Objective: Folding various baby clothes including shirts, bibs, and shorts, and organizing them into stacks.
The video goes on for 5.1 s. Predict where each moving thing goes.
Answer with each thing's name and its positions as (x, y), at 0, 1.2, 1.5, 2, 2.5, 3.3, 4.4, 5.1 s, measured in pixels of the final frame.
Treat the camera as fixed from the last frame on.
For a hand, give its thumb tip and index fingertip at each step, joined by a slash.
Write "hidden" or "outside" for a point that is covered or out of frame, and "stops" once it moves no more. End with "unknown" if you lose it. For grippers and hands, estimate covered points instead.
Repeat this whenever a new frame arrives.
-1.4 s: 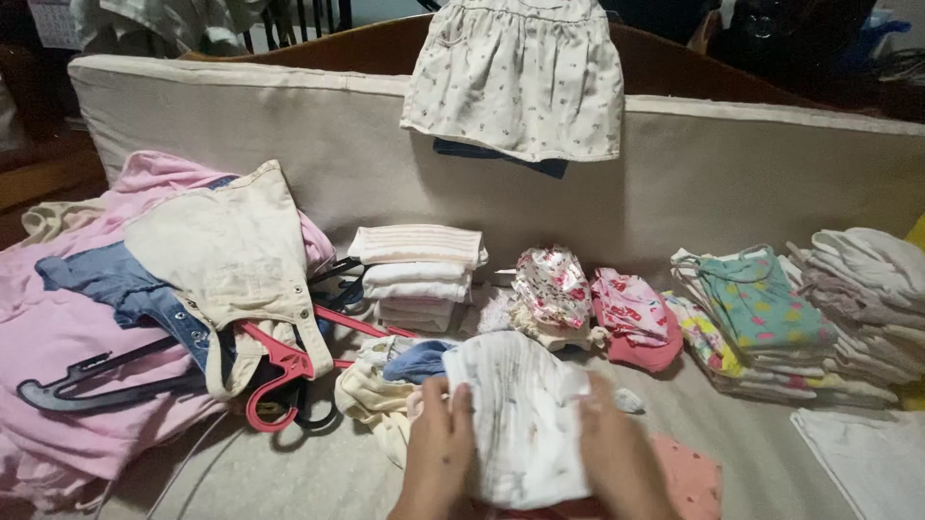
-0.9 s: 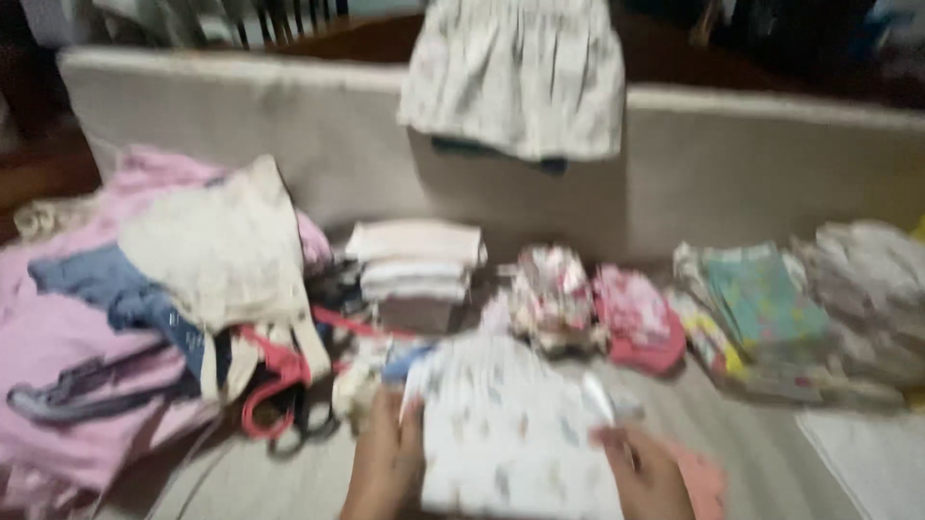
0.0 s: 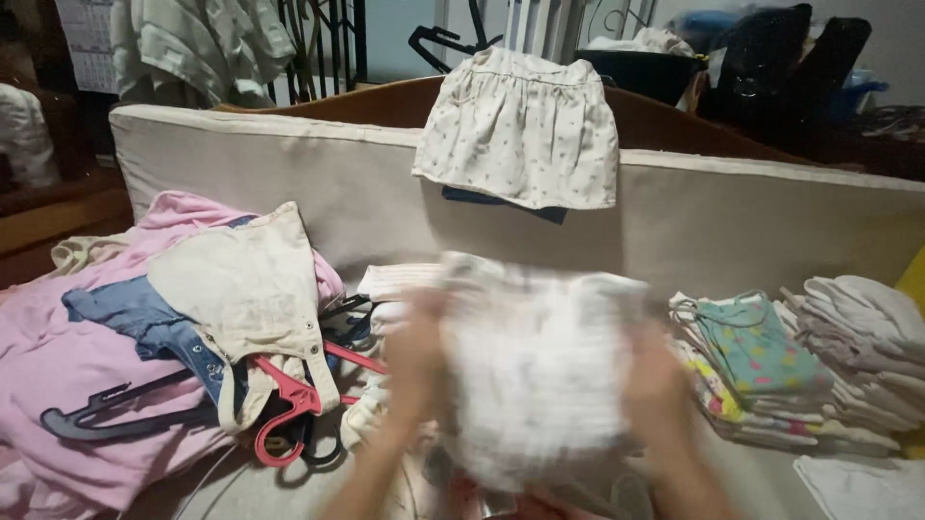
white patterned muslin bib: (538, 368) (525, 472) (547, 339) (523, 479) (518, 498) (527, 480) (686, 495) (721, 478)
salmon pink baby pants: (689, 513) (689, 513) (689, 513) (689, 513) (689, 513) (689, 513) (689, 513) (510, 497)
left hand: (464, 301)/(464, 314) (414, 407)/(422, 417) (455, 340)/(453, 295) (437, 471)/(423, 476) (433, 449)/(416, 452) (471, 450)/(457, 430) outside (612, 500)/(598, 443)
right hand: (631, 327)/(627, 357) (648, 440)/(643, 411) (635, 353)/(627, 308) (608, 485)/(596, 472) (606, 514)/(604, 517) (612, 495)/(628, 457) outside/(649, 497) (778, 431)/(794, 430)

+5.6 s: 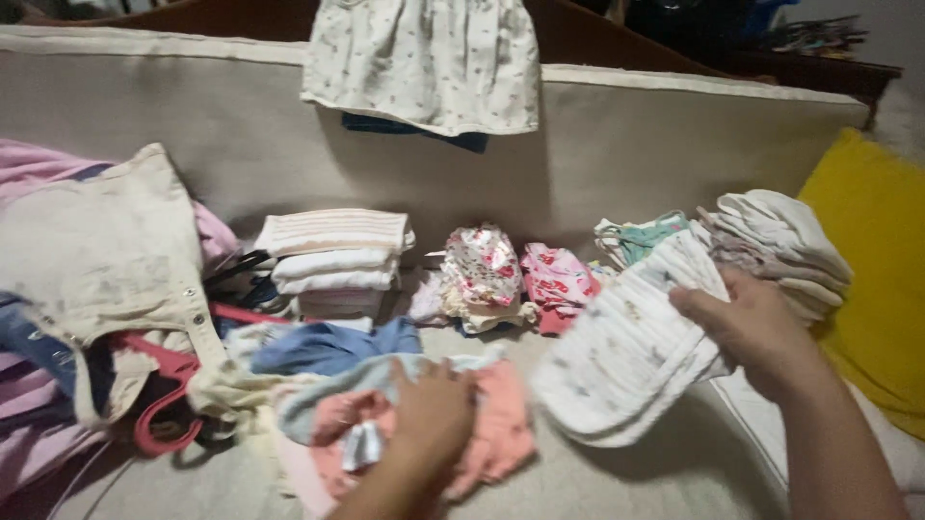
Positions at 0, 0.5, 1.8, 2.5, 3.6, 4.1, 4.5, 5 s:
white patterned muslin bib: (636, 347) (600, 426) (618, 420) (616, 423) (594, 410) (590, 415) (579, 409) (610, 425)
salmon pink baby pants: (419, 436) (380, 445) stops
left hand: (466, 393)/(463, 377) (519, 434)/(521, 409) (533, 366)/(528, 343) (539, 365)/(545, 334) (557, 393)/(544, 350) (555, 394)/(540, 348) (546, 398)/(538, 357) (551, 407)/(524, 361)
right hand: (678, 299)/(682, 287) (658, 406)/(664, 399) (680, 426)/(669, 413) (685, 392)/(694, 381) (635, 406)/(650, 384) (627, 402)/(653, 371) (599, 407)/(617, 374) (681, 343)/(656, 327)

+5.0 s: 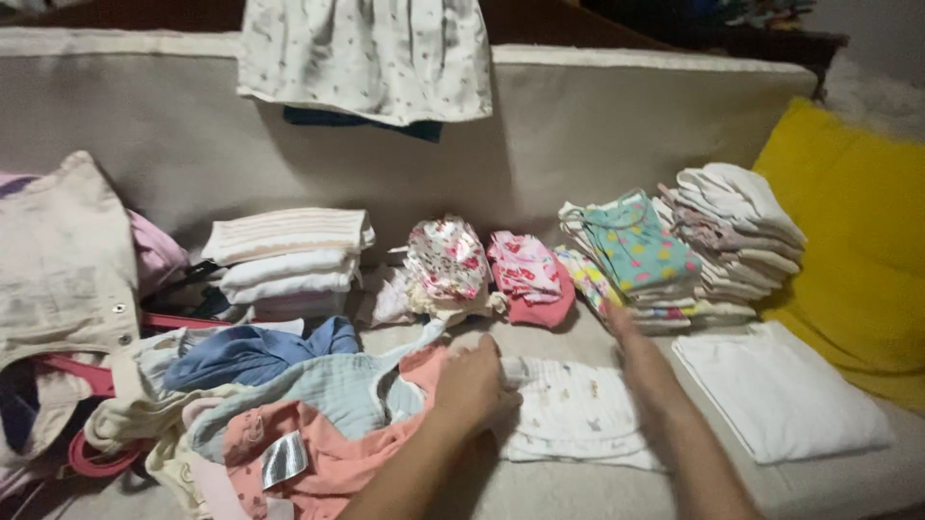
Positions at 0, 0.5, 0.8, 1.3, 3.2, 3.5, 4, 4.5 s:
white patterned muslin bib: (571, 410) (592, 400) (638, 406) (647, 403) (350, 335) (281, 187) (296, 210) (281, 205)
salmon pink baby pants: (330, 454) (330, 454) (330, 454) (330, 454) (330, 454) (330, 454) (330, 454) (333, 420)
left hand: (513, 397)/(485, 352) (580, 320)/(535, 299) (623, 358)/(618, 341) (620, 399)/(619, 352) (303, 332)/(309, 317) (307, 336)/(303, 322) (275, 341)/(287, 328) (257, 367)/(252, 368)
right hand: (635, 323)/(614, 308) (666, 332)/(615, 324) (645, 381)/(636, 359) (639, 384)/(657, 351) unknown

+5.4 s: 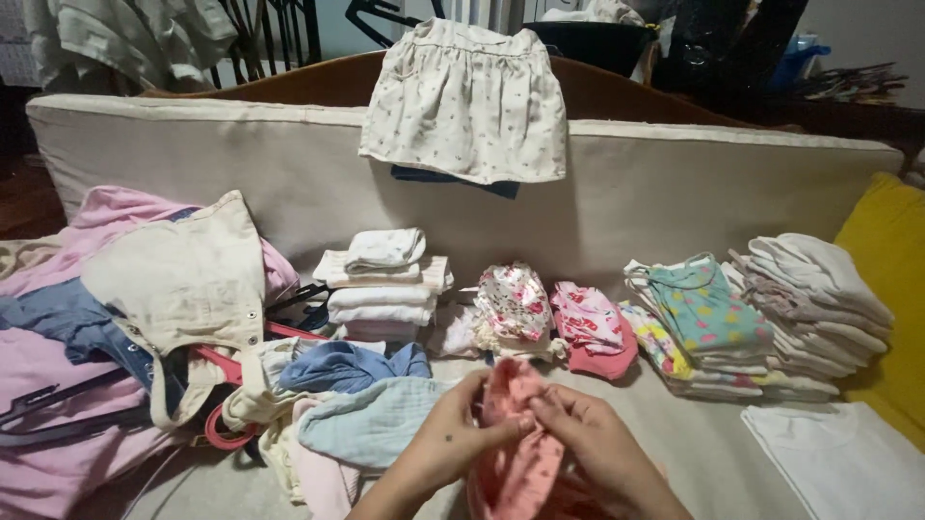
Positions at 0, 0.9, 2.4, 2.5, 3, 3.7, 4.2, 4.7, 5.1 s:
salmon pink baby pants: (517, 451) (503, 430) (729, 269) (712, 299) (570, 471) (590, 477) (642, 357) (662, 356) (605, 456)
left hand: (514, 411)/(503, 379) (486, 344)/(482, 327) (595, 181)/(613, 144) (577, 230)/(585, 195) (476, 448)/(471, 434) (508, 438)/(520, 403) (675, 232)/(667, 198) (615, 210)/(597, 222) (493, 407)/(486, 407)
right hand: (540, 406)/(520, 399) (522, 430)/(527, 404) (767, 120)/(783, 94) (704, 162)/(703, 130) (617, 421)/(630, 427) (629, 480)/(622, 447) (701, 377)/(695, 354) (790, 465)/(747, 451) (739, 455)/(738, 439)

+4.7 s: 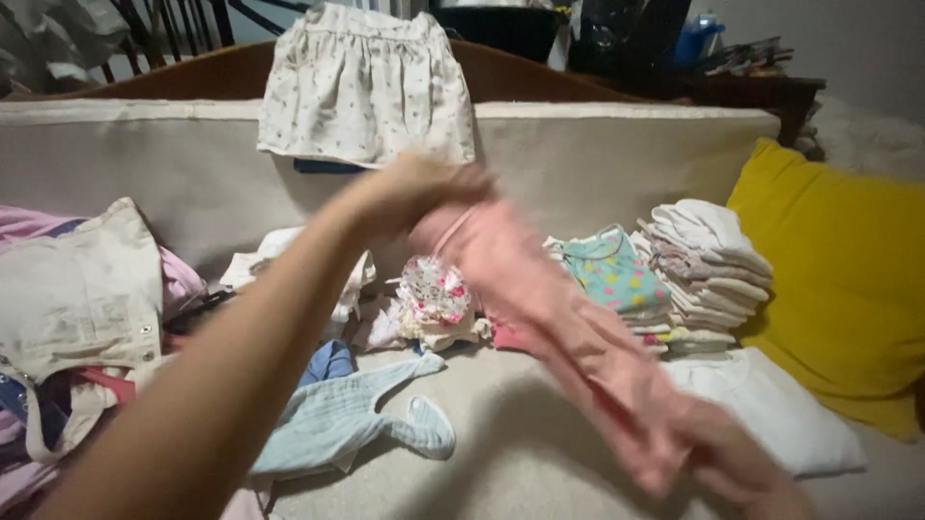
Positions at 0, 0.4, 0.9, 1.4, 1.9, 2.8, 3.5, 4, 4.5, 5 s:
salmon pink baby pants: (556, 332) (523, 433) (531, 435) (535, 450) (523, 458) (555, 437) (480, 448) (458, 451) (597, 407) (643, 431)
left hand: (487, 194)/(476, 207) (404, 400)/(400, 401) (397, 417)/(389, 421) (450, 440)/(455, 409) (482, 469)/(466, 418) (506, 438)/(497, 403) (386, 413)/(392, 407) (405, 428)/(396, 399) (546, 313)/(531, 311) (689, 447)/(658, 399)
right hand: (666, 419)/(634, 411) (638, 415)/(639, 401) (656, 385)/(663, 387) (520, 406)/(517, 393) (569, 445)/(575, 406) (662, 389)/(681, 388) (407, 469)/(411, 425) (471, 482)/(471, 413) (631, 485)/(627, 466) (682, 450)/(678, 452)

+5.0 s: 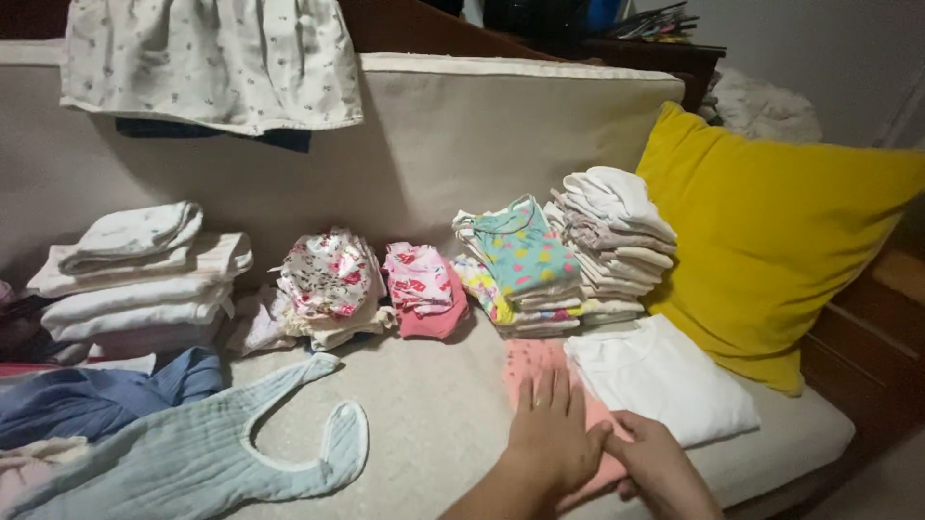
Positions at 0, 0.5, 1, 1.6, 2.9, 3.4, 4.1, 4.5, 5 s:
salmon pink baby pants: (561, 412) (542, 384) stops
light blue muslin bib: (166, 456) (166, 456) (163, 468) (307, 470) (220, 489) (185, 500) (189, 505) (206, 507) (223, 502)
left hand: (602, 428)/(574, 380) (477, 450)/(491, 413) outside (264, 391)/(259, 388) (171, 455)/(199, 443) (153, 498)/(162, 471) (153, 499)/(168, 471) (165, 509)/(179, 475) (194, 496)/(198, 469)
right hand: (597, 429)/(593, 431) (490, 420)/(487, 402) (235, 450)/(257, 434) (373, 434)/(408, 370) (272, 449)/(275, 442) (269, 485)/(236, 466) (248, 482)/(230, 445) (263, 480)/(253, 452) (261, 479)/(263, 452)

